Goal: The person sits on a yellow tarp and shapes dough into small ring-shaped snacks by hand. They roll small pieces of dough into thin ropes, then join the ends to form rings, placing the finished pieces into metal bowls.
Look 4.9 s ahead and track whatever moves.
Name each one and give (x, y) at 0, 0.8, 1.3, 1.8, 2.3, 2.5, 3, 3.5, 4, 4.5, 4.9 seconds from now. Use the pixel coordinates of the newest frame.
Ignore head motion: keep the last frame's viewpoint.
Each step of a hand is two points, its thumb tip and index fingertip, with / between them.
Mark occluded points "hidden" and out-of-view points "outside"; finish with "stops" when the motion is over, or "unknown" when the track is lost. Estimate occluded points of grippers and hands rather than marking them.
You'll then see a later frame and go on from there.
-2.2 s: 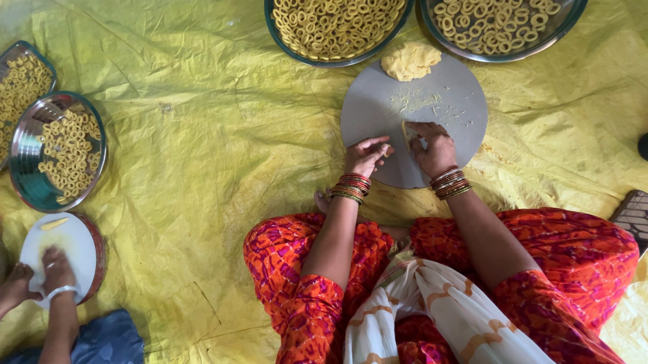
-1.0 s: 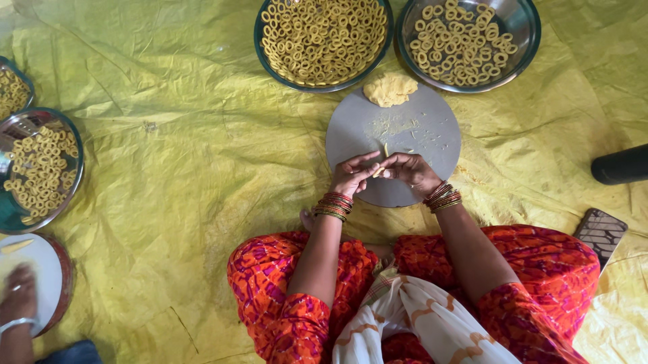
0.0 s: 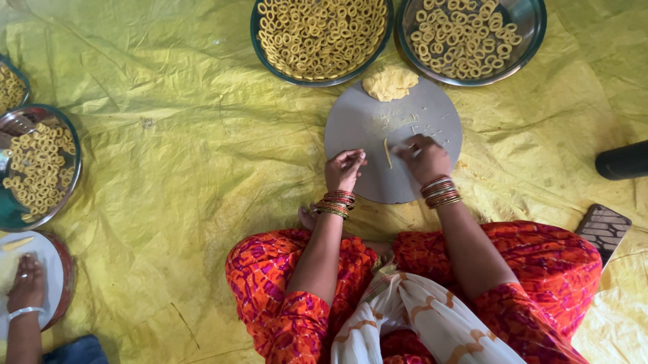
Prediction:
thin dough strand: (387, 153) (386, 160) (385, 152) (376, 164) (377, 161) (379, 162) (383, 159) (386, 159) (381, 160) stops
left hand: (363, 154)/(362, 151) (383, 170)/(385, 162) (374, 163)/(378, 154) (369, 154)/(369, 148) (375, 160)/(378, 152) (375, 163)/(377, 154) (376, 159)/(376, 151) (377, 158)/(383, 149) (377, 158)/(378, 145) stops
right hand: (399, 153)/(406, 143) (404, 154)/(398, 154) (400, 153)/(396, 144) (384, 170)/(380, 162) (384, 163)/(381, 155) (388, 164)/(381, 152) (395, 166)/(380, 154) (403, 158)/(389, 143) (405, 171)/(382, 155) (397, 161)/(382, 153) (393, 162)/(384, 157)

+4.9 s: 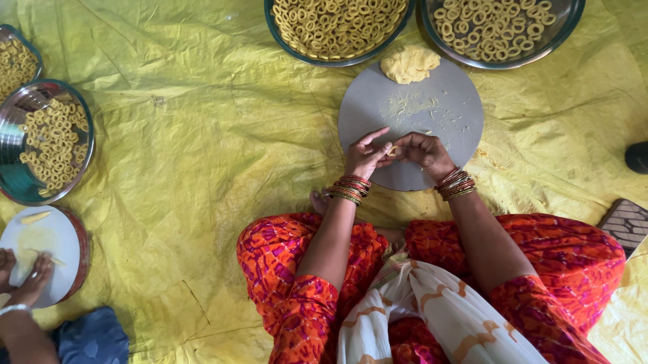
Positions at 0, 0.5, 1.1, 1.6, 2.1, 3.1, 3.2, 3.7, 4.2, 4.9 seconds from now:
large lump of yellow dough: (409, 64) (409, 64) (409, 64) (409, 64) (410, 79) (412, 99) (411, 98) (411, 88) (406, 79) (406, 79)
piece of yellow dough: hidden hidden hidden hidden hidden hidden (438, 87) (452, 156) (446, 160) (441, 160)
left hand: (389, 145)/(388, 129) (387, 176)/(367, 134) (390, 179)/(367, 127) (380, 144)/(376, 136) (393, 158)/(395, 154) (412, 117)/(404, 83) (410, 116)/(403, 81) (419, 99)/(413, 56) (401, 86)/(389, 53) (377, 139)/(373, 120)
right hand: (406, 150)/(396, 145) (494, 104)/(493, 83) (410, 144)/(431, 113) (409, 150)/(428, 118) (426, 78)/(432, 56) (423, 96)/(427, 83) (439, 87)/(439, 77) (451, 161)/(460, 137) (439, 160)/(457, 135) (469, 54)/(529, 23)

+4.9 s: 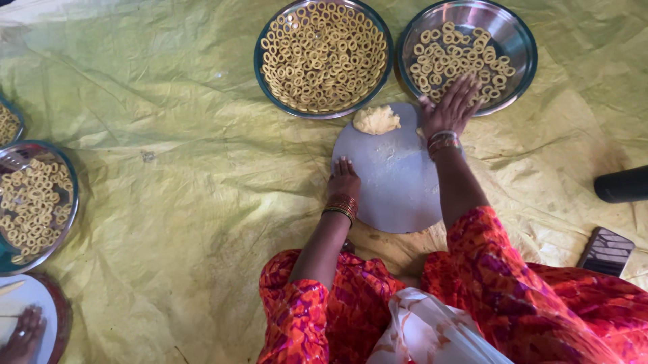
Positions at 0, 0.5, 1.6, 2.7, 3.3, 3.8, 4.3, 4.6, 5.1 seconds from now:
piece of yellow dough: (413, 183) (410, 183) (417, 176) (415, 176) (408, 167) (402, 158) (409, 152) (413, 148) (419, 171)
right hand: (422, 98)/(462, 75) (373, 206)/(403, 178) (370, 180)/(388, 152) (429, 186)/(425, 177) (383, 172)/(404, 147) (375, 169)/(410, 139) (405, 131)/(438, 102) (400, 149)/(433, 118) (371, 188)/(391, 156)

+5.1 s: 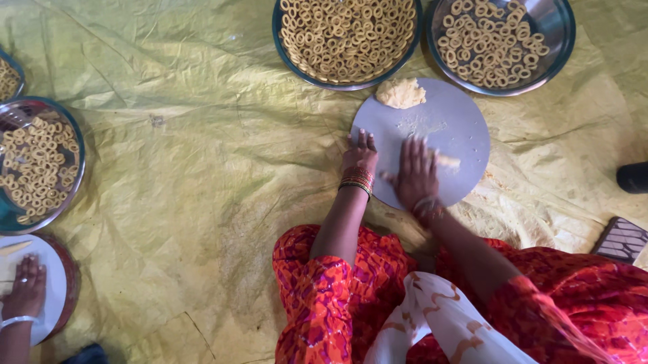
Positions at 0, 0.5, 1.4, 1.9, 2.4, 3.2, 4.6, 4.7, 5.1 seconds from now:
piece of yellow dough: (437, 159) (432, 164) (423, 173) (431, 176) (472, 163) (441, 174) (438, 144) (445, 130) (426, 180)
short dough rope: hidden hidden hidden hidden (392, 157) (392, 117) (383, 116) stops
left hand: (366, 153)/(370, 133) (369, 159)/(369, 133) (369, 161)/(370, 138) (423, 178)/(416, 171) (394, 148)/(394, 155) (383, 112)/(375, 94) (388, 140)/(373, 124) stops
right hand: (385, 173)/(409, 141) (378, 180)/(404, 148) (426, 187)/(433, 168) (426, 183)/(432, 171) (478, 166)/(477, 160) (442, 177)/(452, 159) (426, 142)/(463, 115) (445, 114)/(489, 91) (391, 204)/(426, 176)

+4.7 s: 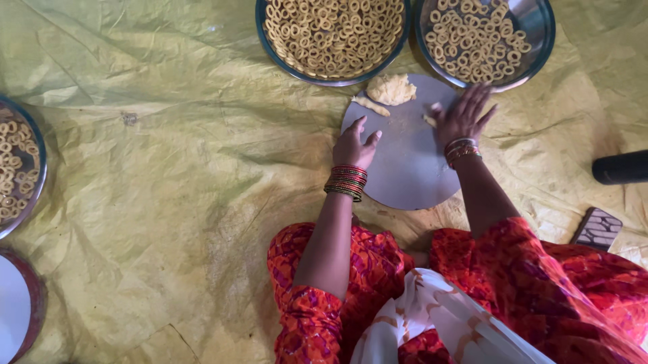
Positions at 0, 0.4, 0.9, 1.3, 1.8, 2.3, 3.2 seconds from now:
piece of yellow dough: (434, 121) (417, 171) (436, 139) (411, 176) (425, 132) (412, 173) (425, 162)
left hand: (379, 133)/(363, 116) (378, 131)/(361, 113) (380, 131)/(362, 116) (379, 130)/(363, 114) (380, 136)/(367, 123) (400, 156)/(407, 143) (402, 168)/(404, 151)
right hand: (435, 105)/(478, 83) (384, 196)/(417, 167) (400, 117)/(440, 93) (377, 207)/(400, 173) (425, 125)/(464, 104) (418, 185)/(418, 170) (455, 117)/(447, 111)

